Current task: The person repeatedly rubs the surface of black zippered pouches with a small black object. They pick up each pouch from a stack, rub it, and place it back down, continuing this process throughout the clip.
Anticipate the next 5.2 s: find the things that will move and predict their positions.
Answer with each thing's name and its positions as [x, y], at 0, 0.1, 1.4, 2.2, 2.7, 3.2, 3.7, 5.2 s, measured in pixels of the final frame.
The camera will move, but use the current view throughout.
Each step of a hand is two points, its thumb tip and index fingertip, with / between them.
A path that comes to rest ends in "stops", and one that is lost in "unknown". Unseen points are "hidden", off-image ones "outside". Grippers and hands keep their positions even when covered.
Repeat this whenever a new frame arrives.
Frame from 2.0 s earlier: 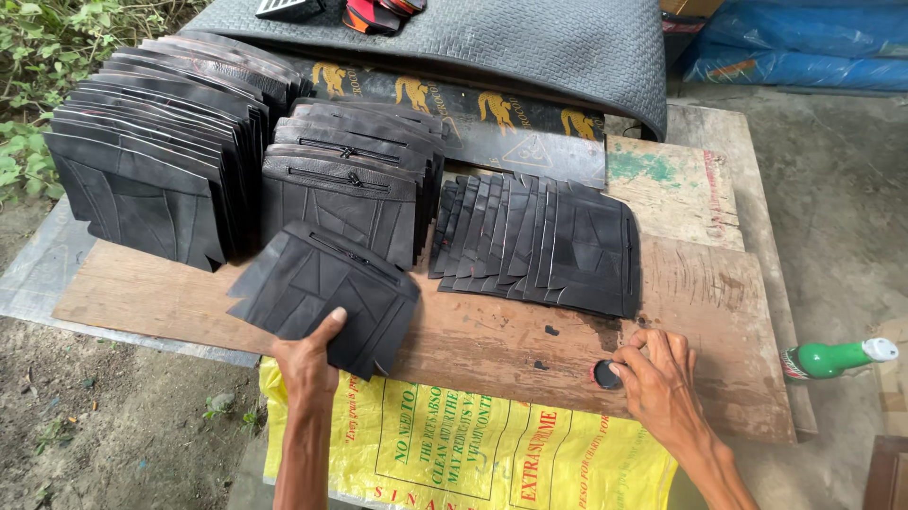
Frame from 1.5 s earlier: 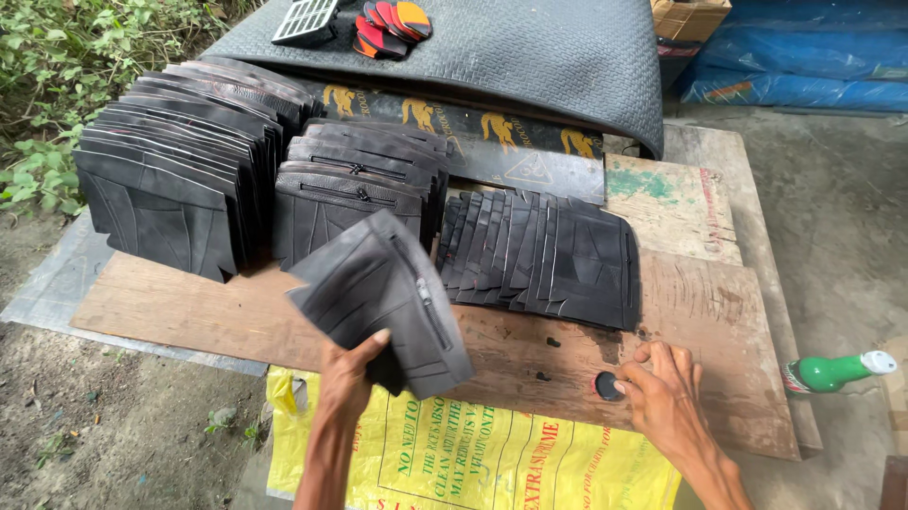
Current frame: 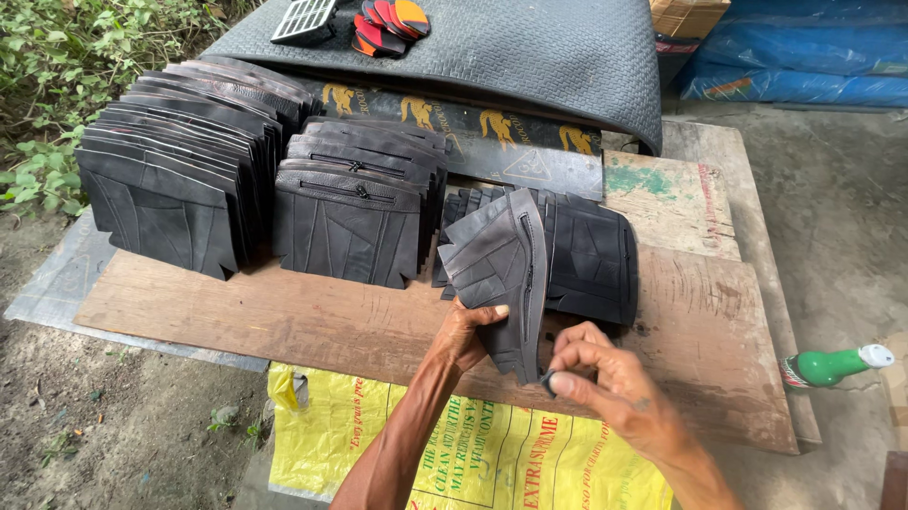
black zippered pouch: [499, 280] [499, 284] [520, 334] [519, 363] [517, 356] [524, 364] [515, 341] [514, 317]
small black applicator pad: [549, 381] [555, 373] [562, 311] [579, 298] [566, 317] [586, 292] [566, 325] [593, 309]
left hand: [503, 311]/[503, 281] [504, 313]/[504, 283] [520, 368]/[531, 345] [511, 390]/[522, 357] [513, 381]/[522, 350] [514, 389]/[526, 355] [509, 369]/[518, 334] [509, 354]/[517, 322]
right hand: [556, 383]/[556, 382] [560, 375]/[559, 374] [567, 315]/[563, 317] [591, 298]/[583, 289] [573, 325]/[564, 320] [595, 292]/[587, 286] [577, 331]/[568, 324] [597, 314]/[590, 315]

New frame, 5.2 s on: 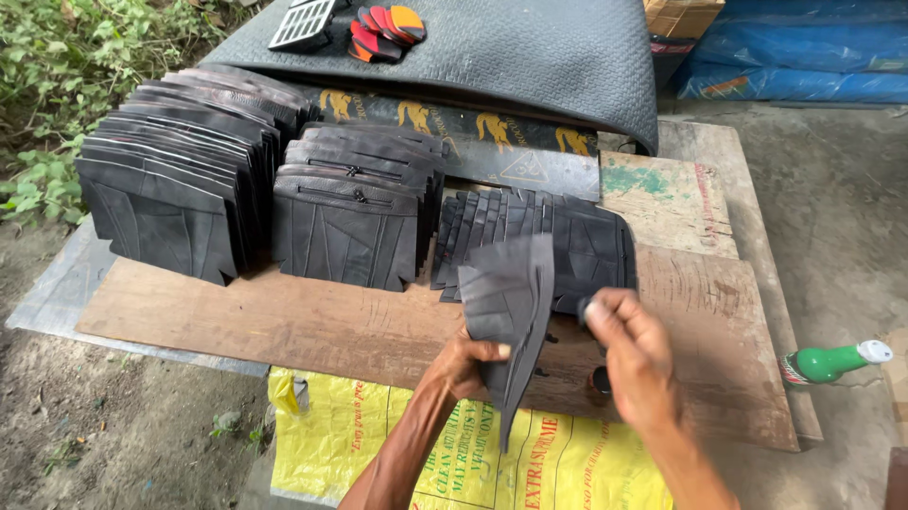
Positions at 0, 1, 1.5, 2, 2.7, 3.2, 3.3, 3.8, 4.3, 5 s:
black zippered pouch: [509, 319] [511, 308] [496, 288] [510, 302] [606, 257] [605, 262] [605, 262] [596, 268] stops
black zippered pouch: [343, 234] [343, 234] [343, 234] [343, 234] [343, 234] [343, 234] [343, 234] [343, 234] [343, 234] [348, 277]
small black applicator pad: [586, 309] [586, 302] [536, 379] [554, 335] [651, 387] [623, 379] [616, 380] [611, 380] [614, 389] [615, 388]
left hand: [506, 355]/[513, 324] [507, 342]/[511, 310] [497, 321]/[498, 295] [507, 337]/[511, 305] [592, 260]/[578, 230] [586, 259]/[569, 234] [585, 258]/[568, 234] [484, 262]/[471, 232] [336, 277]/[274, 252] [323, 284]/[287, 274]
right hand: [590, 313]/[583, 315] [587, 308]/[582, 302] [541, 381]/[541, 384] [558, 339]/[554, 341] [657, 389]/[661, 388] [629, 380]/[631, 369] [621, 383]/[622, 373] [620, 388]/[614, 380] [618, 394]/[620, 385] [618, 388]/[621, 378]

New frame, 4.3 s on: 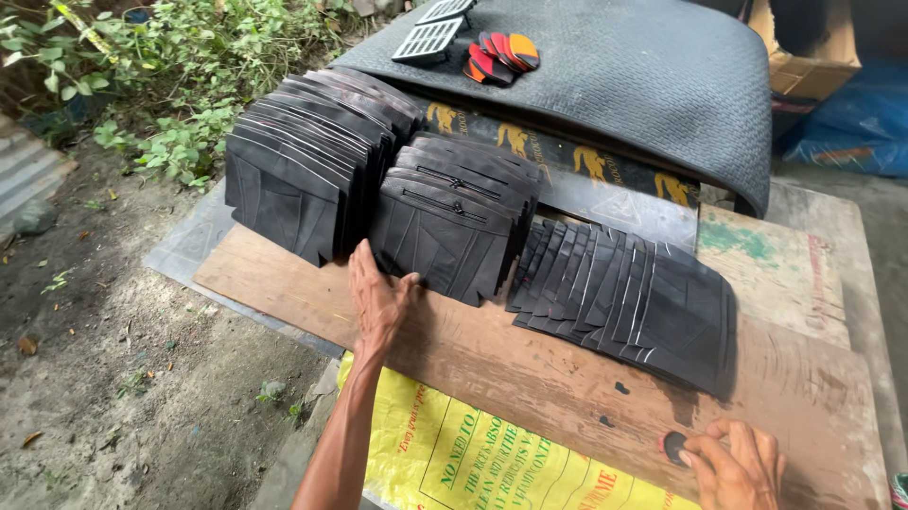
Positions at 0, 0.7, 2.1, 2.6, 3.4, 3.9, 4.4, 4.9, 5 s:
black zippered pouch: [437, 241] [425, 275] [570, 316] [575, 321] [584, 333] [587, 338] [589, 350] [588, 360] [588, 361]
small black applicator pad: [681, 450] [682, 449] [613, 408] [616, 410] [625, 390] [634, 376] [635, 374] [650, 354] [644, 361]
left hand: [412, 273]/[361, 239] [400, 278]/[367, 261] [561, 340]/[562, 311] [567, 343]/[567, 318] [571, 353]/[569, 329] [574, 359]/[573, 331] [574, 373]/[581, 348] [570, 385]/[586, 349] [573, 386]/[588, 352]
right hand: [685, 456]/[690, 448] [686, 451]/[692, 440] [621, 409]/[616, 412] [624, 415]/[618, 416] [630, 394]/[622, 396] [640, 379]/[632, 375] [641, 374]/[633, 369] [655, 360]/[648, 357] [650, 364]/[642, 362]

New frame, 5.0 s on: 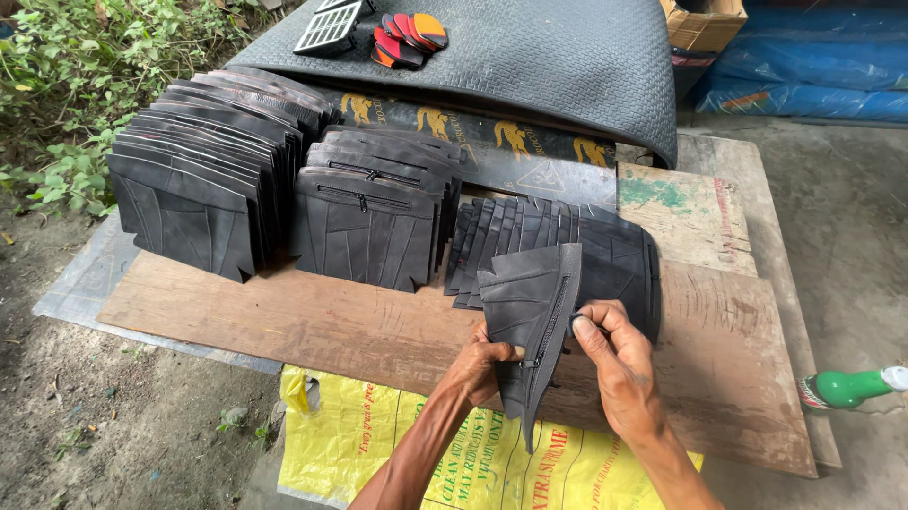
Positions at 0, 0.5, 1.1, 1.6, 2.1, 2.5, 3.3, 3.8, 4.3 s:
black zippered pouch: [529, 330] [536, 365] [525, 350] [532, 364] [516, 325] [523, 331] [515, 306] [517, 297] [553, 333]
small black applicator pad: [576, 322] [599, 296] [579, 324] [595, 301] [570, 342] [567, 340] [591, 341] [556, 379] [654, 331]
left hand: [519, 356]/[529, 321] [514, 386]/[526, 350] [511, 373]/[524, 334] [508, 383]/[526, 349] [505, 355]/[514, 325] [512, 357]/[520, 323] [502, 337]/[500, 309] [508, 323]/[507, 298] [527, 341]/[532, 308]
right hand: [581, 323]/[575, 322] [605, 301]/[601, 295] [586, 328]/[583, 330] [599, 305]/[595, 305] [578, 345]/[574, 348] [573, 343]/[571, 346] [599, 345]/[591, 346] [563, 382]/[563, 381] [665, 336]/[660, 322]

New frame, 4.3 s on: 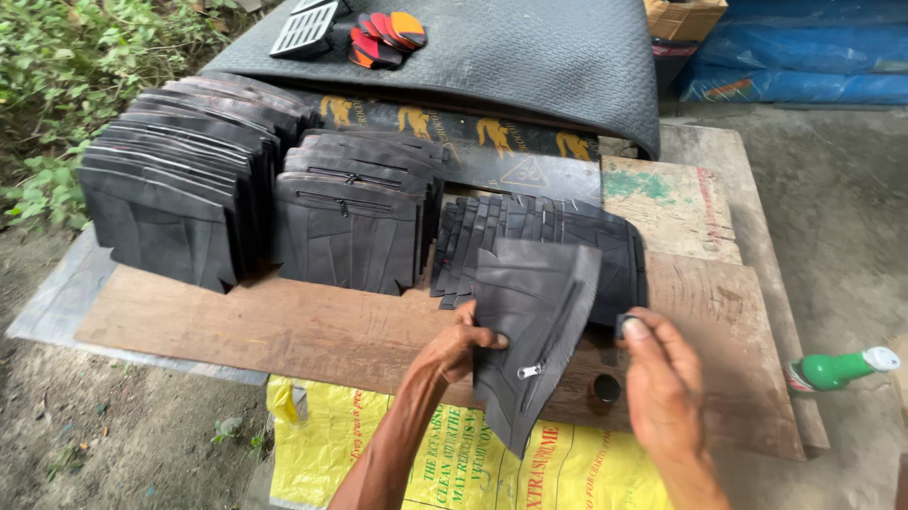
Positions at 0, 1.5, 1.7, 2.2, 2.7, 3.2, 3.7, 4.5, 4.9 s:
black zippered pouch: [531, 333] [598, 272] stops
black zippered pouch: [345, 237] [345, 237] [345, 237] [345, 237] [328, 262] [314, 291] [363, 302] [488, 300] [491, 302]
small black applicator pad: [624, 326] [606, 393] [602, 394] [611, 398] [609, 392] [607, 396] [594, 388] [532, 366] [530, 376]
left hand: [503, 343]/[507, 309] [428, 270]/[417, 245] [323, 288]/[300, 269] [329, 280]/[255, 254] [269, 284]/[265, 296] [330, 324]/[291, 298] [370, 337]/[355, 306] [487, 332]/[480, 298] [489, 334]/[482, 301]
right hand: [635, 330]/[630, 317] [614, 401]/[610, 393] [609, 404]/[603, 396] [615, 398]/[619, 389] [616, 392]/[617, 380] [610, 398]/[611, 389] [601, 388]/[598, 378] [536, 370]/[533, 369] [532, 380]/[531, 380]

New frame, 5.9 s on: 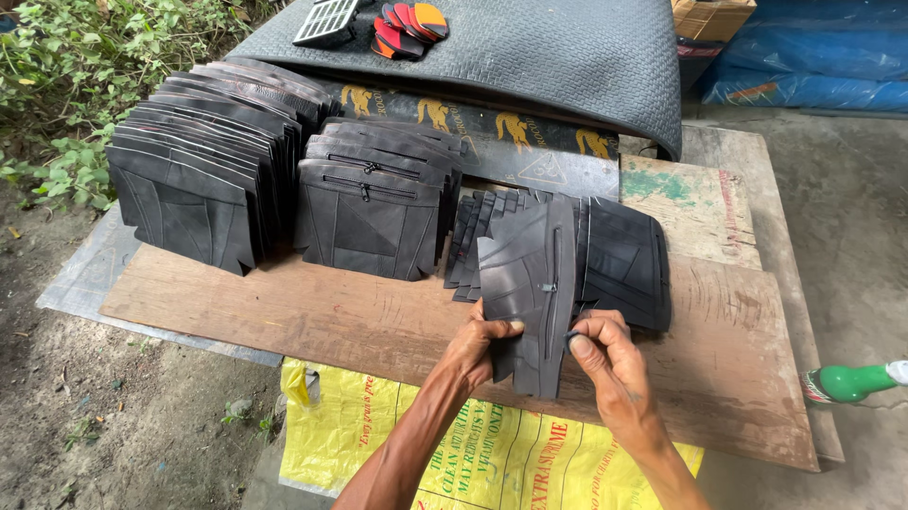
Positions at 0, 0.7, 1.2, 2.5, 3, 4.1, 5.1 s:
black zippered pouch: [528, 295] [526, 309] [527, 328] [521, 353] [525, 377] [525, 372] [491, 292]
small black applicator pad: [572, 340] [579, 340] [590, 326] [570, 345] [596, 306] [590, 310] [555, 407]
left hand: [518, 329]/[516, 294] [516, 340]/[520, 311] [512, 357]/[513, 316] [510, 385]/[518, 352] [504, 403]/[518, 362] [508, 395]/[515, 356] [486, 333]/[482, 308]
right hand: [576, 340]/[570, 342] [581, 340]/[578, 343] [593, 326]/[585, 330] [575, 345]/[575, 349] [601, 305]/[592, 306] [596, 315]/[585, 310] [564, 393]/[563, 395]

